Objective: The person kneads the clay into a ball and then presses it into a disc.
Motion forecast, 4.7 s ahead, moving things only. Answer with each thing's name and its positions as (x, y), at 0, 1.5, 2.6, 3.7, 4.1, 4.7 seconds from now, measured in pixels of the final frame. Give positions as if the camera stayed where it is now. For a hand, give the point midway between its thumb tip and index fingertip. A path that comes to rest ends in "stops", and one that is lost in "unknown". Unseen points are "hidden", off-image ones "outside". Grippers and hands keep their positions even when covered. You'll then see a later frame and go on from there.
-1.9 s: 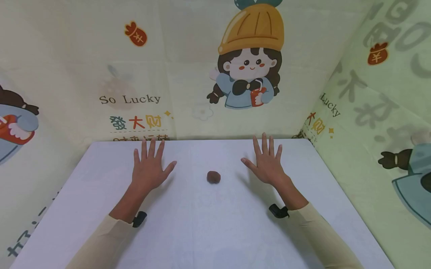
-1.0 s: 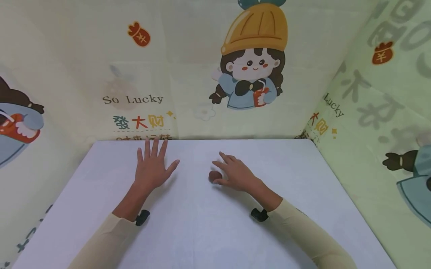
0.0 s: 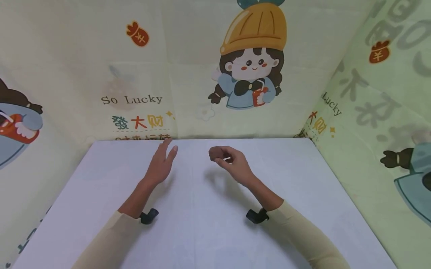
brown clay ball: (215, 153) (200, 157) (208, 160) (202, 161) (207, 162) (212, 163)
left hand: (171, 143) (198, 136) (200, 135) (187, 122) (199, 126) (210, 136)
right hand: (214, 156) (198, 160) (215, 128) (208, 138) (211, 135) (219, 124)

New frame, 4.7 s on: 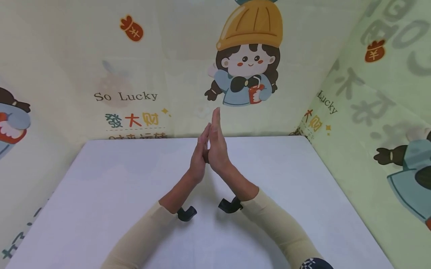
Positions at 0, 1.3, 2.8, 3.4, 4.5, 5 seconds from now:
left hand: (205, 130) (188, 112) (209, 124) (195, 116) (190, 111) (199, 120)
right hand: (214, 117) (207, 126) (219, 115) (210, 123) (207, 129) (210, 124)

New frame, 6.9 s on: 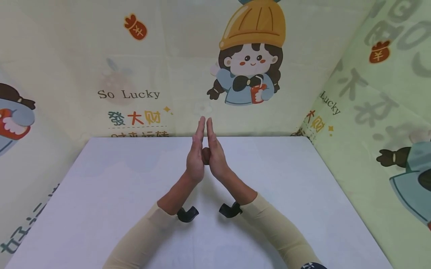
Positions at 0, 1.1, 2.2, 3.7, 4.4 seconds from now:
left hand: (198, 126) (189, 120) (206, 131) (195, 120) (198, 123)
right hand: (210, 126) (204, 134) (214, 120) (209, 127) (213, 129)

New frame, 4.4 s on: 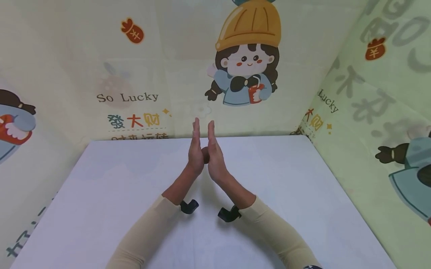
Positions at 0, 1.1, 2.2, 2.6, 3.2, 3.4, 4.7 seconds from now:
brown clay ball: (205, 155) (212, 147) (203, 149) (202, 150) (205, 151) (207, 152) (208, 149)
left hand: (196, 124) (206, 125) (193, 117) (190, 116) (198, 122) (202, 127) (201, 127)
right hand: (210, 129) (220, 112) (207, 125) (206, 127) (210, 124) (211, 121) (212, 116)

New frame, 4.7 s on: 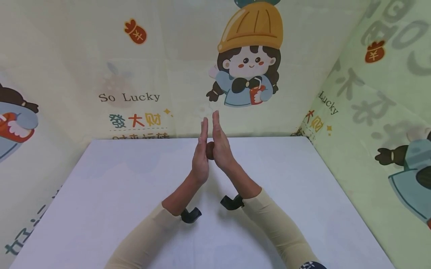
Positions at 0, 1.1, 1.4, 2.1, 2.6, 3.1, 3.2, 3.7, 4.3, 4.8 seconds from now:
brown clay ball: (210, 150) (202, 156) (200, 155) hidden hidden (213, 154) (213, 154) (209, 154) (204, 152) (201, 152)
left hand: (203, 128) (191, 126) (187, 122) (201, 128) (207, 132) (206, 134) (206, 133) (198, 126) (187, 115) (187, 113)
right hand: (214, 117) (204, 131) (202, 134) (206, 126) (211, 121) (216, 119) (216, 120) (213, 126) (209, 131) (207, 135)

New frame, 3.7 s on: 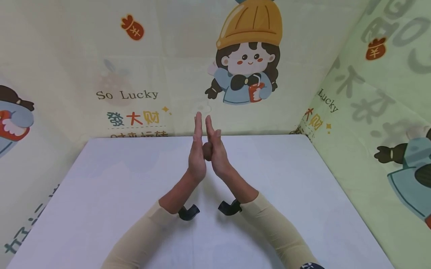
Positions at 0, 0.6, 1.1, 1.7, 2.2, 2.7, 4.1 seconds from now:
left hand: (196, 123) (185, 112) (185, 110) (200, 121) (207, 129) (207, 132) (189, 112)
right hand: (212, 123) (208, 128) (205, 132) (209, 128) (214, 126) (214, 126) (210, 133)

